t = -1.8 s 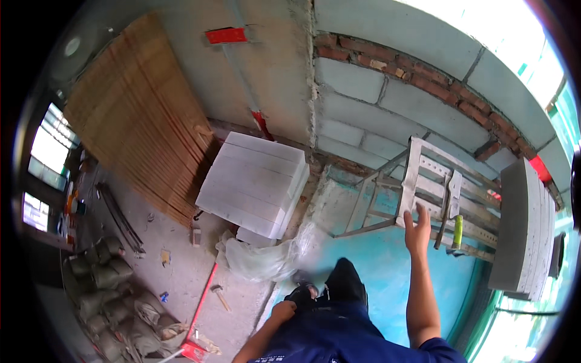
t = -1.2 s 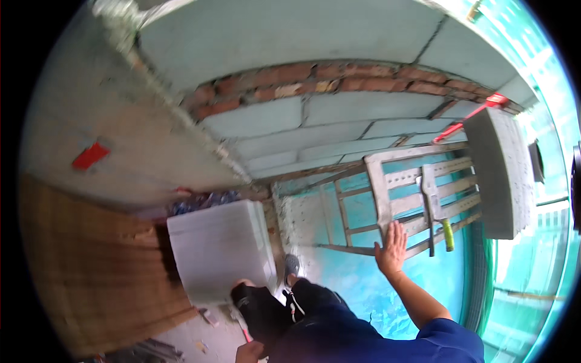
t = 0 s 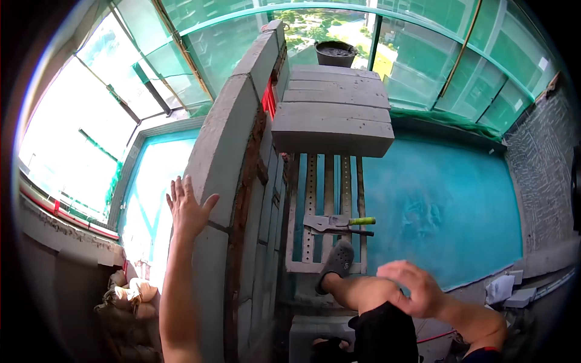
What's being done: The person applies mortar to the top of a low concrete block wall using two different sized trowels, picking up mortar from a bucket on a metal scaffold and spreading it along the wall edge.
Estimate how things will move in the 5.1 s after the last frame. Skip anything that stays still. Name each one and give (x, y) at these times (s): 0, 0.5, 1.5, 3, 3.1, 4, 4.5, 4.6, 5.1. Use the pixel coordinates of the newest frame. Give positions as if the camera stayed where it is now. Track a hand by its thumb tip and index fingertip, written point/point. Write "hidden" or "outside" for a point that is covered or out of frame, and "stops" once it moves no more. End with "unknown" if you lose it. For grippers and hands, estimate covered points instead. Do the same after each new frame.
wide trowel with green handle: (340, 221) (340, 221) (346, 241) (321, 32) (311, 28) (283, 26) (346, 31) (350, 37) (349, 51)
narrow all-metal brick trowel: (330, 229) (330, 229) (332, 239) (301, 32) (290, 29) (240, 74) (232, 81) (232, 83) (240, 84)
left hand: (214, 198)/(188, 178) (207, 232)/(189, 197) (221, 127)/(204, 114) (258, 93)/(239, 95) (264, 78)/(248, 85) (240, 68)/(238, 74) (238, 73)/(235, 80) stops
right hand: (384, 290)/(381, 274) (362, 248)/(357, 246) (365, 250)/(365, 247) (340, 40)/(347, 44) (326, 34)/(333, 39) (281, 22)/(285, 29) (357, 35)/(362, 35) (361, 40)/(365, 39) (356, 55)/(360, 54)

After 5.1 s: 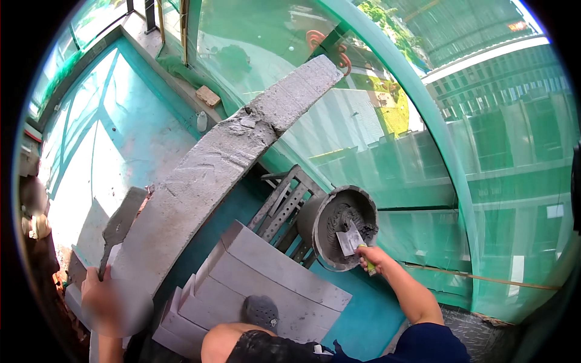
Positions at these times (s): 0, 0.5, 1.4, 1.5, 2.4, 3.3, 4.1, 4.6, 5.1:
wide trowel with green handle: (352, 243) (340, 246) (344, 114) (343, 105) (319, 115) (303, 162) (286, 165) (345, 99) (326, 135)
narrow all-metal brick trowel: (114, 234) (104, 223) (115, 221) (115, 226) (115, 228) (118, 224) stops
left hand: (102, 267)/(97, 278) (95, 262)/(91, 270) (102, 263)/(100, 265) (101, 265)/(99, 267) (106, 266)/(99, 272) stops
right hand: (355, 251)/(360, 255) (342, 258)/(343, 263) (323, 129)/(319, 136) (318, 118)/(319, 125) (287, 143)/(302, 139) (279, 199)/(283, 179) (267, 192)/(276, 183) (311, 127)/(327, 116) (295, 164)/(307, 153)

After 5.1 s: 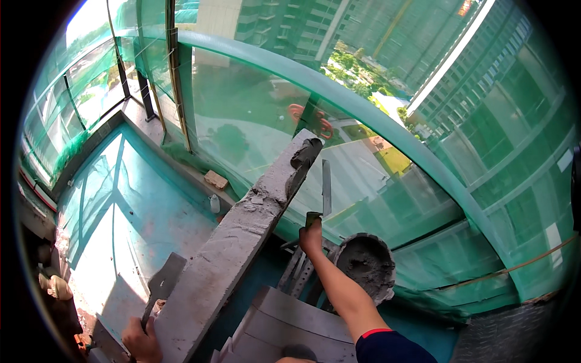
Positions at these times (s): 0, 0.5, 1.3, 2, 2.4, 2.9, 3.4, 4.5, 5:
wide trowel with green handle: (326, 196) (344, 154) (344, 145) (336, 145) (336, 142) (320, 169) (318, 186) (311, 151) (328, 149)
right hand: (306, 227)/(313, 216) (360, 162)/(370, 163) (360, 142)/(370, 153) (353, 131)/(355, 141) (356, 136)/(359, 147) (353, 156)/(354, 168) (349, 193)/(350, 189) (330, 147)/(328, 156) (356, 132)/(351, 143)

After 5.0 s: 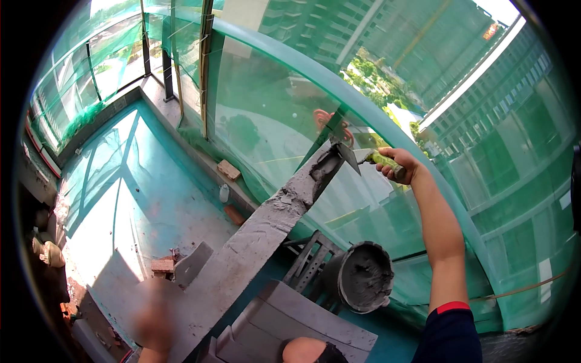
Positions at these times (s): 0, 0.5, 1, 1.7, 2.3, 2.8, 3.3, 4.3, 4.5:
wide trowel with green handle: (354, 161) (342, 190) (348, 225) (293, 234) (300, 233) (358, 255) (371, 275) (328, 244) (320, 223)
narrow all-metal brick trowel: (185, 271) (186, 272) (185, 269) (182, 271) (179, 270) (165, 262) (173, 264) (182, 267) (183, 265)
left hand: (165, 303)/(157, 309) (163, 303)/(157, 306) (164, 301)/(157, 306) (164, 304)/(156, 310) (162, 303)/(155, 310) (147, 305)/(141, 300) (150, 301)/(146, 293) (165, 302)/(155, 305) (165, 301)/(155, 304)
right hand: (382, 149)/(375, 158) (379, 182)/(372, 192) (387, 232)/(367, 236) (306, 267)/(301, 263) (306, 268)/(305, 268) (355, 284)/(356, 284) (384, 293)/(386, 292) (313, 274)/(311, 275) (288, 244)/(292, 242)

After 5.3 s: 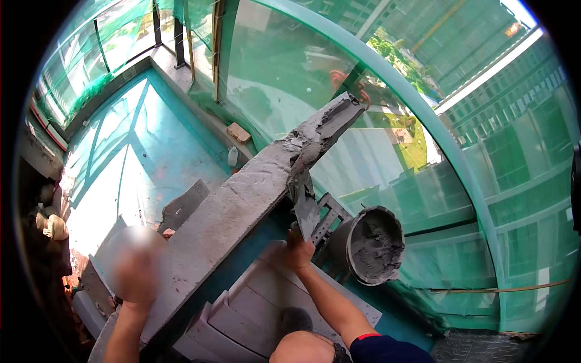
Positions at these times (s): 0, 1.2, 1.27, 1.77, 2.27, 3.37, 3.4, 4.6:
wide trowel with green handle: (306, 212) (276, 225) (263, 226) (318, 219) (313, 202) (376, 257) (376, 257) (278, 245)
narrow all-metal brick trowel: (177, 213) (177, 214) (177, 215) (178, 212) (176, 212) (165, 213) (166, 215) (128, 222)
left hand: (152, 251)/(142, 258) (155, 252)/(144, 258) (154, 252)/(144, 258) (157, 255)/(147, 259) (152, 254)/(142, 261) (140, 249)/(134, 259) (141, 249)/(134, 259) (118, 256)/(112, 269)
right hand: (290, 233)/(296, 228) (268, 248)/(264, 238) (264, 251)/(260, 241) (299, 266)/(306, 258) (320, 224)/(308, 231) (397, 269)/(402, 264) (397, 271)/(403, 266) (248, 274)/(253, 275)

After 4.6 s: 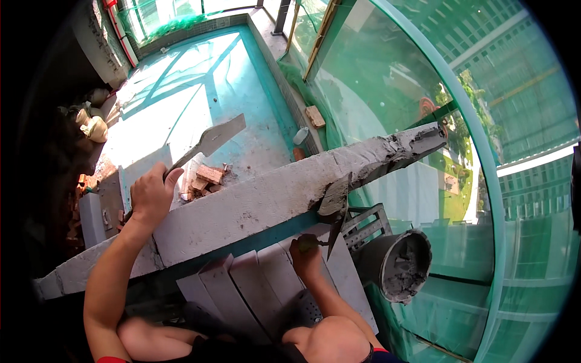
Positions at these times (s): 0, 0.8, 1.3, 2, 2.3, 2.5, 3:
wide trowel with green handle: (334, 227) (323, 231) (284, 274) (272, 281) (231, 255) (248, 290) (211, 257)
narrow all-metal brick trowel: (207, 143) (207, 149) (204, 152) (201, 156) (190, 144) (147, 147) (138, 162)
left hand: (180, 170)/(163, 180) (184, 172)/(169, 182) (185, 173)/(170, 185) (191, 170)/(175, 182) (177, 159)/(162, 168) (139, 167)/(128, 179) (127, 184)/(118, 196)
right hand: (294, 242)/(298, 245) (299, 255)/(301, 245) (291, 282)/(290, 272) (281, 279)/(275, 273) (257, 265)/(250, 259) (268, 292)/(260, 284) (227, 304)/(239, 298)

